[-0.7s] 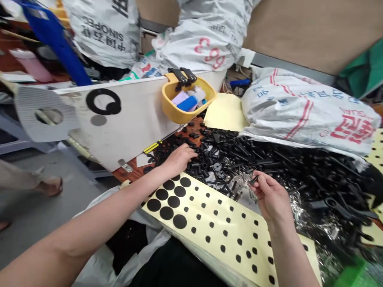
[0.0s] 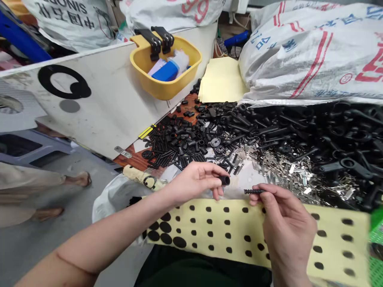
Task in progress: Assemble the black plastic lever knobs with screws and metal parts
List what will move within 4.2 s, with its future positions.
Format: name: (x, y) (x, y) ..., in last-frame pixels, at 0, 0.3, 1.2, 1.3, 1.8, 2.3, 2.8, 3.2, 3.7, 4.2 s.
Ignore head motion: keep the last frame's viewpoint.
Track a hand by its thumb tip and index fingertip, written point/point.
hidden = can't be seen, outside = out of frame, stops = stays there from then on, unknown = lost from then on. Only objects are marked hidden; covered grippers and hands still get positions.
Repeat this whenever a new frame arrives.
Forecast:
black plastic sleeve: (224, 180) (216, 220) (246, 191) (251, 202) (258, 209) (251, 210) (249, 208) (254, 207) (247, 203) (227, 191)
black ribbed plastic rod: (254, 191) (260, 191) (281, 188) (283, 188) (269, 212) (259, 213) (256, 212) (263, 211) (256, 206) (234, 193)
left hand: (225, 182)/(228, 178) (213, 212)/(223, 207) (246, 194)/(250, 193) (254, 207)/(253, 201) (265, 211)/(261, 208) (257, 217)/(262, 214) (254, 216)/(258, 214) (258, 211)/(259, 207) (250, 209)/(251, 201) (226, 193)/(229, 191)

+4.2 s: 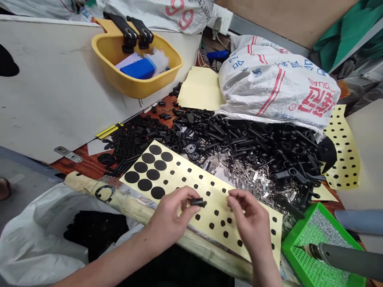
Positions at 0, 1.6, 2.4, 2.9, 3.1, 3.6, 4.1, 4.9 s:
black plastic sleeve: (197, 202) (180, 206) stops
black ribbed plastic rod: (204, 204) (185, 208) stops
left hand: (196, 205)/(199, 203) (189, 151)/(196, 150) (254, 249)/(259, 231) (253, 249)/(256, 228) (254, 244)/(257, 226) (257, 250)/(254, 229) (257, 236)/(256, 233) (254, 229)/(255, 235)

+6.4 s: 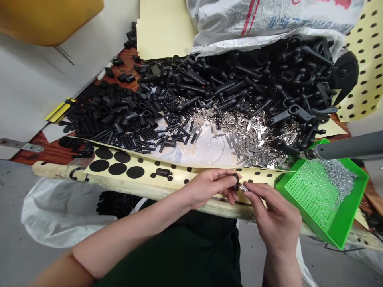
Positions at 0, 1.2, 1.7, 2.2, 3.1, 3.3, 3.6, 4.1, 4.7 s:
flat silver metal strip: (243, 188) (239, 185) (237, 183) (231, 179) stops
left hand: (242, 180)/(243, 183) (242, 179)/(242, 182) (243, 180)/(241, 179) (241, 184)/(240, 178) (243, 189)/(240, 179) (241, 186)/(240, 177) stops
right hand: (248, 192)/(244, 187) (240, 187)/(239, 182) (239, 186)/(237, 185) (238, 186)/(237, 188) (239, 184)/(236, 193) (240, 184)/(237, 193) (241, 183)/(236, 188) (242, 186)/(237, 185) (242, 187)/(237, 190)

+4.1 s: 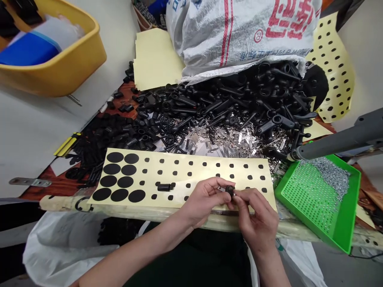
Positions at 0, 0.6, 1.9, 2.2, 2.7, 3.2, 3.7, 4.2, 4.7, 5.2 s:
black plastic sleeve: (164, 187) (164, 187) (164, 187) (164, 187) (164, 187) (164, 189) (196, 188) (212, 190) (211, 194) (211, 196)
black ribbed plastic rod: (172, 187) (172, 187) (172, 187) (172, 187) (172, 187) (170, 188) (202, 188) (218, 189) (219, 192) (219, 195)
round black plastic disc: (230, 191) (230, 192) (229, 190) (228, 188) (230, 192) (228, 192) (226, 191) (232, 197) (227, 193) (220, 195)
flat silver metal strip: (227, 190) (227, 190) (227, 189) (232, 190) (227, 190) (223, 190) (218, 190) (224, 195) (221, 194) (217, 195)
left hand: (235, 198)/(234, 188) (235, 198)/(233, 189) (235, 193)/(235, 187) (233, 190)/(234, 186) (230, 193)/(234, 188) (168, 191)/(175, 179) (196, 195)/(195, 187) (218, 198)/(211, 188) (213, 197)/(211, 195) (212, 198)/(211, 198)

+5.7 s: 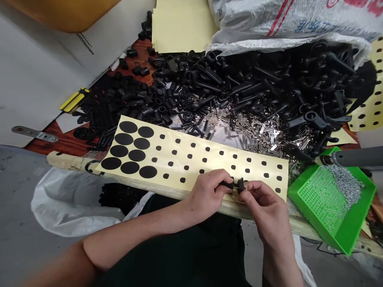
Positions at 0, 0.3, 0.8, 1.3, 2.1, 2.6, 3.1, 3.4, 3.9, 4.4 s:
black plastic sleeve: (227, 185) (227, 185) (227, 186) (227, 186) (233, 183) (228, 181) (229, 179) (229, 180) (226, 178) (223, 175)
round black plastic disc: (241, 186) (241, 186) (238, 186) (236, 188) (244, 189) (237, 186) (240, 185) (240, 185) (235, 182) (232, 178)
flat silver metal strip: (237, 186) (244, 189) (243, 189) (243, 191) (251, 191) (245, 190) (246, 188) (247, 188) (242, 185) (239, 182)
left hand: (226, 185)/(231, 188) (225, 186)/(230, 189) (223, 186)/(230, 189) (225, 189)/(231, 190) (238, 191)/(239, 184) (233, 188)/(232, 183) (232, 187)/(234, 181) (231, 187)/(235, 181) (229, 185)/(233, 180) (234, 180)/(228, 176)
right hand: (240, 190)/(243, 190) (240, 191)/(244, 180) (236, 192)/(240, 184) (233, 196)/(240, 185) (242, 194)/(246, 180) (236, 192)/(239, 180) (238, 191)/(240, 177) (238, 191)/(240, 176) (234, 188)/(237, 177) (232, 184)/(234, 169)

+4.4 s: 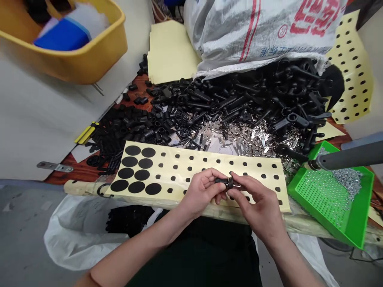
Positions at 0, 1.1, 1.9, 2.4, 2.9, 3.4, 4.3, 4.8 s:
flat silver metal strip: (237, 186) (234, 178) (230, 181) hidden hidden hidden (242, 184) (238, 183)
left hand: (231, 184)/(226, 181) (233, 185)/(232, 173) (229, 190)/(231, 176) (231, 191)/(231, 178) (232, 194)/(232, 180) (232, 189)/(230, 177) (232, 184)/(230, 181) (229, 185)/(229, 181)
right hand: (231, 188)/(230, 174) (236, 180)/(233, 180) (233, 185)/(231, 183) (234, 186)/(232, 185) (234, 186)/(231, 189) (234, 185)/(231, 184) (234, 189)/(236, 180) (229, 187)/(231, 179)

